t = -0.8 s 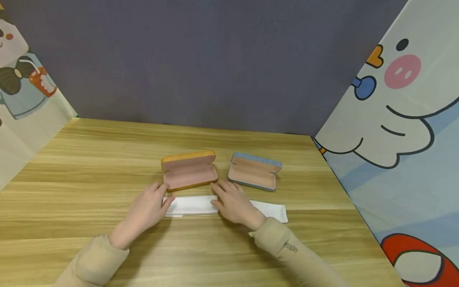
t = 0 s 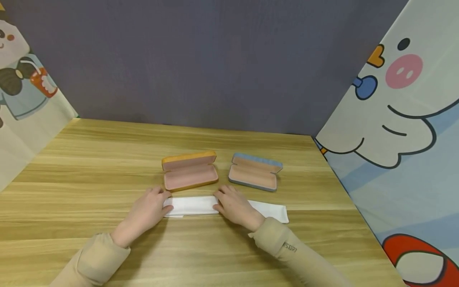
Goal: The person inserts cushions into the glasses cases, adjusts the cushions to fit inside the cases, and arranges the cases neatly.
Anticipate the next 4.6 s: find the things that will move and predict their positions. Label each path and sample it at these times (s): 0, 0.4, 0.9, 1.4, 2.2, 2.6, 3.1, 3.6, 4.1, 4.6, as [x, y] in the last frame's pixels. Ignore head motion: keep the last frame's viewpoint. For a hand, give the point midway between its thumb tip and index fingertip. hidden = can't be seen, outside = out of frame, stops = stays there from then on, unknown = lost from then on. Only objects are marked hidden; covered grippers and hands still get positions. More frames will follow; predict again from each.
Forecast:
white folded cushion cloth: [192, 206] [192, 205] [192, 199] [190, 177] stops
left hand: [172, 205] [172, 207] [172, 199] [171, 178] [170, 175] [168, 174] [163, 168] [162, 164] [162, 165] [165, 168]
right hand: [214, 202] [215, 205] [216, 194] [215, 174] [212, 169] [211, 169] [215, 169] [212, 164] stops

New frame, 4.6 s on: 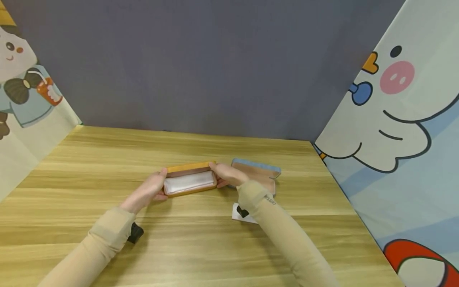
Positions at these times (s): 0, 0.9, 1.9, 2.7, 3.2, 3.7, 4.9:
orange glasses case: [190, 171] [190, 173] [190, 176] [190, 178] [190, 182] stops
left hand: [165, 173] [166, 175] [166, 180] [167, 183] [170, 187] [169, 187] [216, 162]
right hand: [211, 172] [212, 175] [212, 176] [211, 175] [211, 178] [212, 178] [244, 170]

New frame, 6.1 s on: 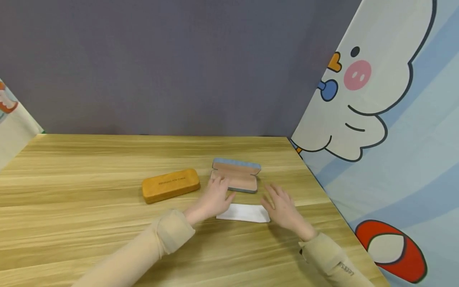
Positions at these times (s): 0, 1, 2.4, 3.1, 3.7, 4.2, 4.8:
white folded cushion cloth: [244, 213] [243, 213] [244, 204] [239, 192] [236, 179] stops
left hand: [235, 187] [224, 207] [224, 207] [220, 191] [218, 176] stops
right hand: [266, 194] [265, 209] [265, 199] [259, 191] [255, 178] stops

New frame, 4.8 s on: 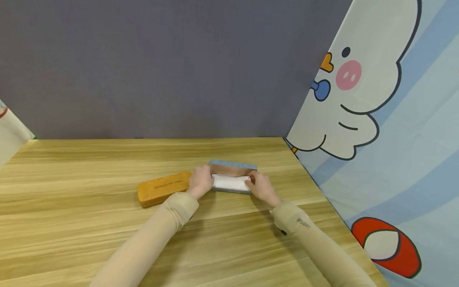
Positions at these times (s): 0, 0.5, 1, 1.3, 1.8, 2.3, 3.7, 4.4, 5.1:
blue glasses case: [232, 171] [232, 171] [233, 173] [232, 173] [233, 173] [233, 174] [232, 176] [232, 180] [230, 183]
left hand: [213, 180] [213, 177] [219, 168] [215, 164] [213, 162] [216, 165] [214, 172] [214, 175] [213, 177]
right hand: [248, 179] [254, 179] [254, 173] [254, 171] [252, 173] [253, 173] [254, 175] [253, 179] [253, 181]

